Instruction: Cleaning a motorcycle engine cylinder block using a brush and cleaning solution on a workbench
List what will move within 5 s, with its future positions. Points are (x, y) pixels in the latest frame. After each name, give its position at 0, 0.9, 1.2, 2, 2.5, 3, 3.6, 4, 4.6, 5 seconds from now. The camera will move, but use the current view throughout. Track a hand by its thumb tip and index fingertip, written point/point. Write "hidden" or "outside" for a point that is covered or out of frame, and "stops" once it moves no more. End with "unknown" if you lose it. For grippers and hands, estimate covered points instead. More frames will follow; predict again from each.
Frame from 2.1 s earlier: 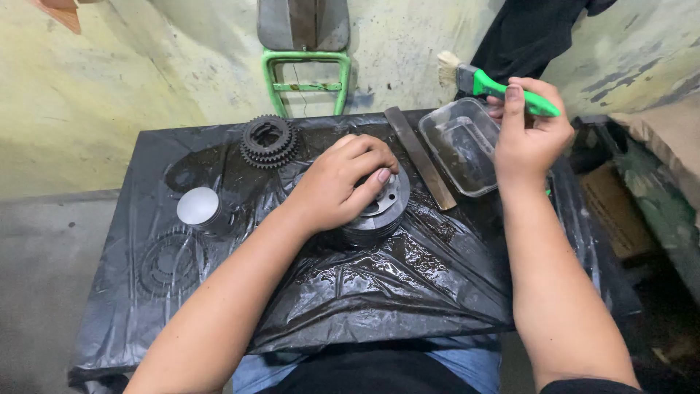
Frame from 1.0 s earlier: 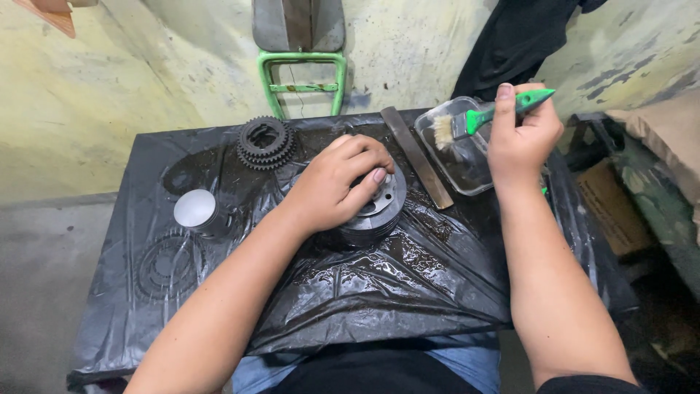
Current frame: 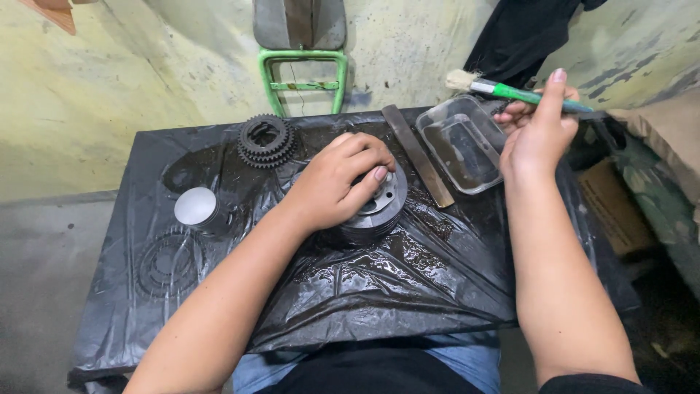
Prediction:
green and grey handled paintbrush: (512, 93) (507, 102) (483, 120) (454, 150) (441, 141) (453, 156) (450, 143) (456, 151) stops
left hand: (383, 170)/(392, 168) (384, 171)/(393, 168) (380, 168)/(394, 155) (286, 109)/(301, 138) (314, 120)/(309, 149) (306, 116)/(297, 136) (302, 121)/(299, 116) (303, 141)/(289, 123) (306, 139)/(318, 114) (349, 177)/(348, 119)
right hand: (562, 77)/(545, 95) (569, 75)/(527, 101) (532, 84)/(502, 104) (477, 108)/(465, 133) (476, 106)/(461, 129) (477, 108)/(466, 138) (446, 117)/(441, 138) (450, 119)/(444, 145) (453, 116)/(444, 142) (455, 115)/(447, 141)

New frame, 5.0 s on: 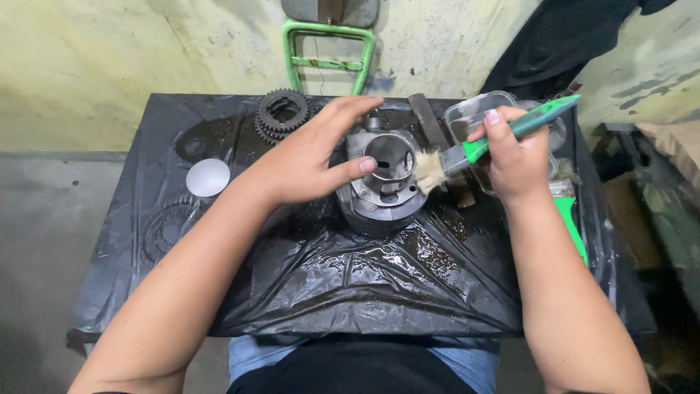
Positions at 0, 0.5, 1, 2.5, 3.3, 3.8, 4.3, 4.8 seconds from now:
green and grey handled paintbrush: (487, 143) (476, 143) (477, 150) (469, 137) (466, 136) (461, 135) (453, 135) (445, 137)
left hand: (375, 164)/(380, 101) (369, 229)/(356, 124) (367, 229)/(353, 129) (362, 223)/(351, 130) (362, 226)/(345, 121) (360, 224)/(324, 110) (361, 225)/(327, 110) unknown
right hand: (491, 109)/(477, 136) (484, 114)/(467, 137) (478, 115)/(460, 142) (477, 108)/(458, 130) (471, 109)/(451, 126) (465, 110)/(447, 124) (450, 120)/(444, 127) (442, 123)/(436, 126)

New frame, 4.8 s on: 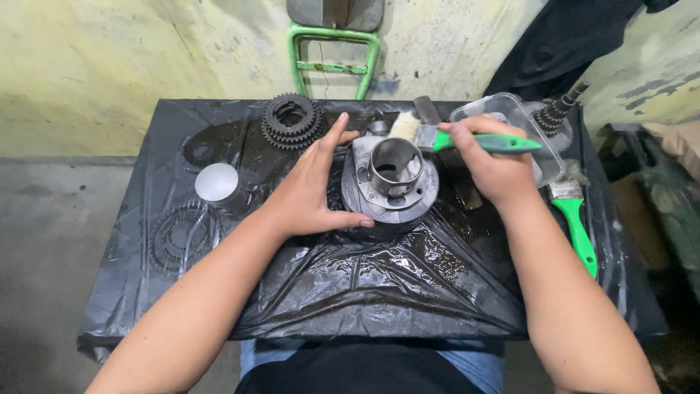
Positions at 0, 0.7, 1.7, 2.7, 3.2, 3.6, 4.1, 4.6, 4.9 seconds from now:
green and grey handled paintbrush: (455, 140) (483, 178) (460, 195) (467, 198) (478, 180) (485, 154) (481, 152) (485, 153) (481, 156)
right hand: (452, 126)/(445, 129) (480, 140)/(464, 180) (463, 159)/(444, 196) (470, 167)/(451, 198) (481, 146)/(468, 177) (501, 121)/(473, 151) (495, 120)/(469, 149) (498, 118)/(473, 149) (499, 124)/(466, 150)

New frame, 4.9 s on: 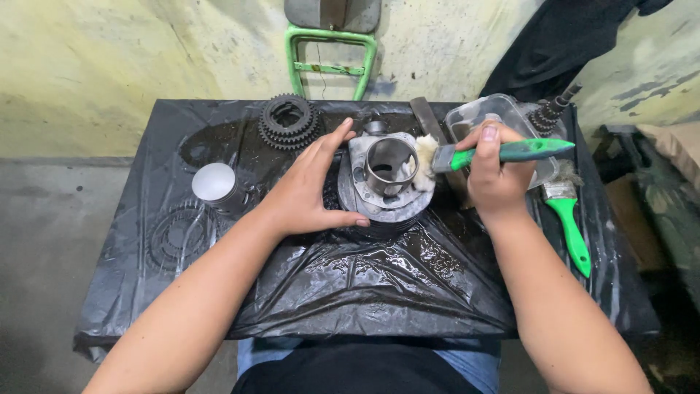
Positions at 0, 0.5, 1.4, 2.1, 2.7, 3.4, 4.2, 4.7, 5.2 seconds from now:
green and grey handled paintbrush: (475, 156) (445, 147) (484, 176) (460, 202) (459, 201) (438, 216) (370, 154) (357, 143) (352, 110)
left hand: (368, 226)/(350, 119) (369, 227)/(351, 120) (368, 228)/(350, 121) (324, 170)/(338, 112) (316, 158)/(333, 111) (315, 156)/(333, 111) (304, 146)/(326, 108) (301, 146)/(324, 111) (296, 144)/(316, 106)
right hand: (492, 125)/(461, 150) (442, 134)/(431, 134) (488, 138)/(467, 176) (458, 172)/(441, 200) (458, 173)/(443, 200) (428, 196)/(420, 215) (344, 145)/(371, 163) (328, 127)/(366, 144) (328, 92)/(369, 112)

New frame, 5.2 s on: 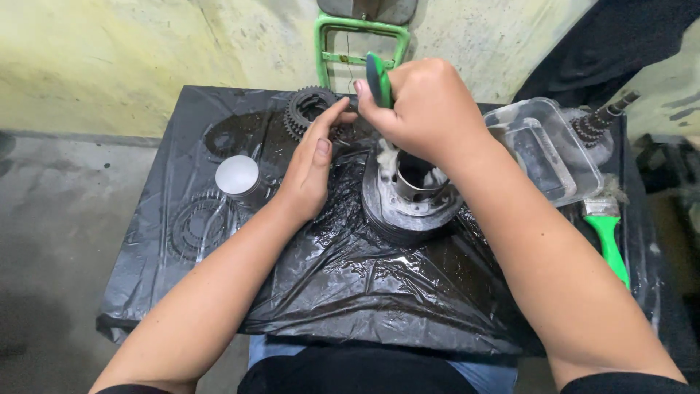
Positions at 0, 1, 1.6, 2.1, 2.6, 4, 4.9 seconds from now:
green and grey handled paintbrush: (384, 109) (364, 163) (357, 142) (356, 161) (358, 164) (361, 134) (371, 162)
left hand: (323, 144)/(345, 102) (309, 139)/(326, 93) (306, 141)/(323, 94) (307, 142)/(325, 97) (305, 140)/(328, 94) (299, 139)/(341, 96) (301, 136)/(339, 100)
right hand: (360, 89)/(402, 112) (334, 147)/(375, 157) (328, 130)/(369, 139) (328, 150)/(377, 158) (328, 159)/(380, 159) (334, 125)/(370, 134) (344, 143)/(366, 168)

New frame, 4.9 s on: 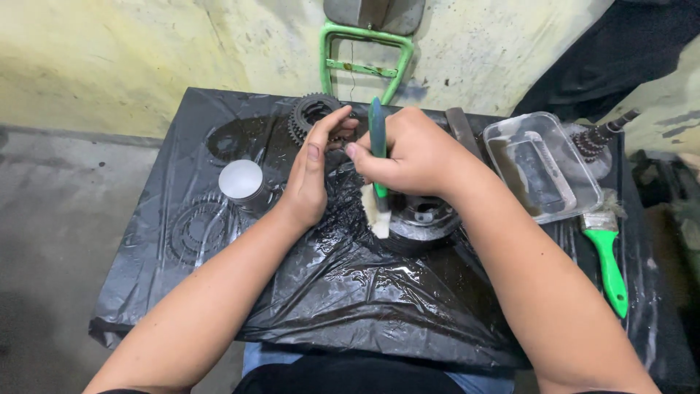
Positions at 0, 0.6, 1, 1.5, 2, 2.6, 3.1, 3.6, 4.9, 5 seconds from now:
green and grey handled paintbrush: (380, 172) (381, 147) (380, 152) (385, 172) (381, 165) (383, 157) (384, 174) (385, 157) (384, 154) (381, 161)
right hand: (353, 153)/(374, 178) (356, 126)/(388, 144) (353, 138)/(384, 152) (352, 152)/(389, 174) (351, 150)/(383, 169) (351, 140)/(387, 161) (352, 155)/(382, 179) (359, 137)/(385, 164) (353, 137)/(385, 153) (350, 144)/(385, 166)

